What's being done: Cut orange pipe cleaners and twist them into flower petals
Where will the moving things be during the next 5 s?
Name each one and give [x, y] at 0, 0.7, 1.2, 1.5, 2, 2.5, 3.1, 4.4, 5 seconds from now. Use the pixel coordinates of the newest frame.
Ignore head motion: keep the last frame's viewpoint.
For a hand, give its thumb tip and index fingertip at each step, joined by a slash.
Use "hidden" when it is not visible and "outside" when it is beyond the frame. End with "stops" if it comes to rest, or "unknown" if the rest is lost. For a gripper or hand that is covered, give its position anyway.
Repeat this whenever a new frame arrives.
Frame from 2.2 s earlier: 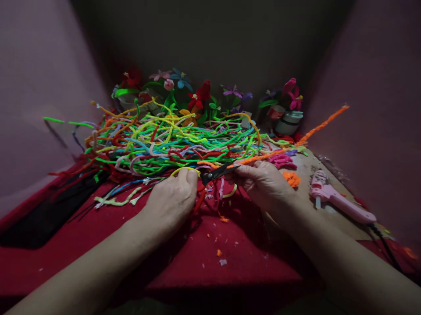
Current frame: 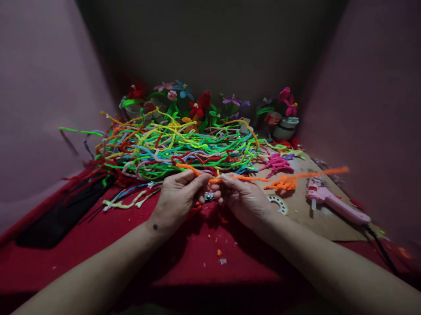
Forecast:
yellow and red handled scissors: [207, 197] [207, 197] [207, 197] [202, 198] [196, 177] [204, 177] [204, 178] [202, 178] [206, 182]
long orange pipe cleaner: [253, 179] [256, 177] [241, 176] [247, 172] [253, 152] [253, 160] [249, 163] stops
left hand: [211, 176]/[212, 183] [209, 174]/[205, 182] [206, 175]/[198, 185] [185, 203]/[186, 201] [185, 188]/[181, 191] [189, 189]/[190, 188] [188, 187]/[190, 189] [186, 187]/[188, 190] [188, 191]/[191, 192]
right hand: [222, 178]/[218, 181] [217, 185]/[213, 183] [223, 179]/[220, 180] [233, 173]/[229, 173] [252, 155]/[249, 157] [244, 160]/[237, 163] [239, 164]/[234, 166] [236, 166]/[232, 169] [239, 163]/[235, 167]

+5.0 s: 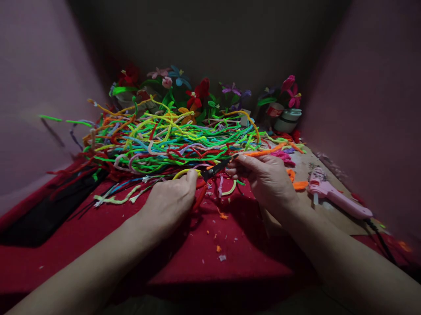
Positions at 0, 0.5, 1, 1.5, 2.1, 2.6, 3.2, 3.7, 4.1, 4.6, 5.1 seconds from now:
right hand: [240, 155]/[235, 160] [240, 155]/[235, 157] [237, 158]/[232, 160] [241, 158]/[234, 160] [241, 164]/[235, 163] [241, 164]/[233, 162] [242, 163]/[236, 162] [241, 162]/[233, 159] [240, 164]/[231, 161] stops

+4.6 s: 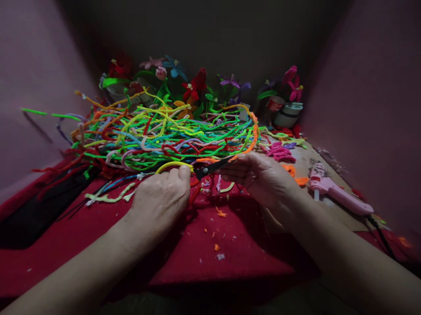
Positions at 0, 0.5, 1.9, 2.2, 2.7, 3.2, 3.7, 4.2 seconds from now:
left hand: [176, 181]/[179, 184] [177, 184]/[179, 187] [175, 184]/[179, 186] [177, 187]/[181, 188] [177, 186]/[181, 186] [176, 185]/[179, 185] [175, 186]/[179, 187] [178, 190]/[184, 190]

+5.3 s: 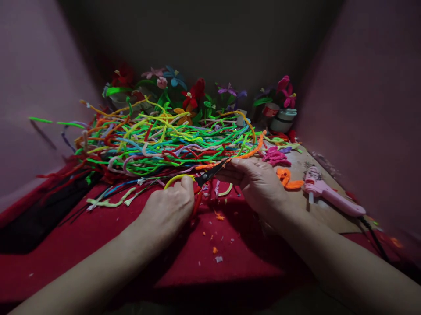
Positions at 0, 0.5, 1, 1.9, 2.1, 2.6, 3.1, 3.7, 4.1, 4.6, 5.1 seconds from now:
yellow and red handled scissors: [199, 180] [202, 180] [199, 213] stops
long orange pipe cleaner: [238, 158] [237, 156] [226, 158] [208, 158] [201, 155] [206, 158] [210, 161] [208, 164] [236, 166] [214, 155] [213, 168]
left hand: [180, 193]/[185, 196] [179, 193]/[184, 194] [207, 200]/[205, 197] [166, 150]/[170, 152] [154, 141]/[161, 143] [200, 162]/[201, 150] [212, 158]/[213, 160] [217, 167]/[218, 164] [229, 165]/[232, 165] [219, 149]/[217, 158] [219, 160]/[217, 170]
right hand: [231, 162]/[226, 163] [234, 161]/[229, 161] [236, 158]/[232, 157] [241, 150]/[236, 153] [241, 149]/[236, 153] [240, 148]/[236, 149] [235, 157]/[229, 155] [226, 177]/[218, 154] [234, 171]/[225, 156] [243, 150]/[234, 148] [223, 167]/[218, 166]

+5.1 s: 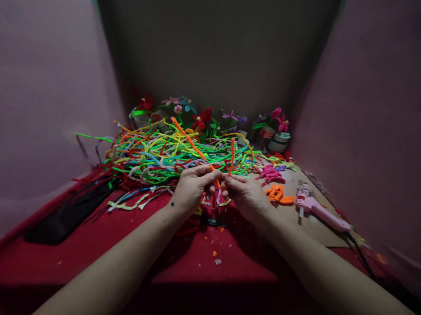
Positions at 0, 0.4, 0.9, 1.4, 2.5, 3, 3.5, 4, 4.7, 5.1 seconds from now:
long orange pipe cleaner: [216, 179] [216, 176] [220, 182] [220, 183] [219, 175] [219, 186] [216, 181] [216, 182] [219, 190] [220, 187]
left hand: [222, 173]/[220, 181] [225, 177]/[226, 179] [222, 176]/[220, 177] [218, 173]/[219, 176] [224, 182]/[222, 184] [221, 178]/[221, 181] [224, 177]/[217, 184] [219, 176]/[214, 178] [219, 179]/[216, 179] [223, 180]/[218, 182]
right hand: [225, 179]/[221, 178] [223, 182]/[218, 190] [223, 183]/[217, 187] [222, 184]/[222, 186] [220, 191]/[224, 190] [222, 187]/[217, 191] [218, 187]/[218, 198] [219, 189]/[217, 195] [221, 187]/[214, 188] [220, 187]/[218, 190]

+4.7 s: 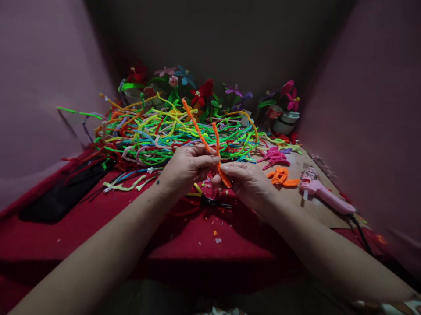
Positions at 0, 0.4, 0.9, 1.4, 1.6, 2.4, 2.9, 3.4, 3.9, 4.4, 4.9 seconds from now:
long orange pipe cleaner: [220, 171] [221, 168] [212, 173] [210, 176] [219, 169] [222, 162] [220, 165] [219, 163] [219, 161] [220, 163] [217, 164]
left hand: [221, 159]/[217, 159] [225, 159]/[219, 162] [221, 166]/[223, 166] [215, 179]/[207, 186] [222, 171]/[215, 181] [220, 170]/[225, 159] [221, 168]/[220, 170] [222, 166]/[223, 167] [214, 156]/[218, 160] [218, 170]/[218, 168] [222, 170]/[219, 171]
right hand: [223, 168]/[214, 168] [222, 167]/[219, 171] [222, 169]/[226, 178] [227, 179]/[218, 186] [231, 172]/[226, 176] [228, 164]/[226, 168] [223, 169]/[225, 175] [223, 166]/[226, 175] [225, 164]/[221, 167] [223, 169]/[219, 170] [221, 171]/[221, 177]

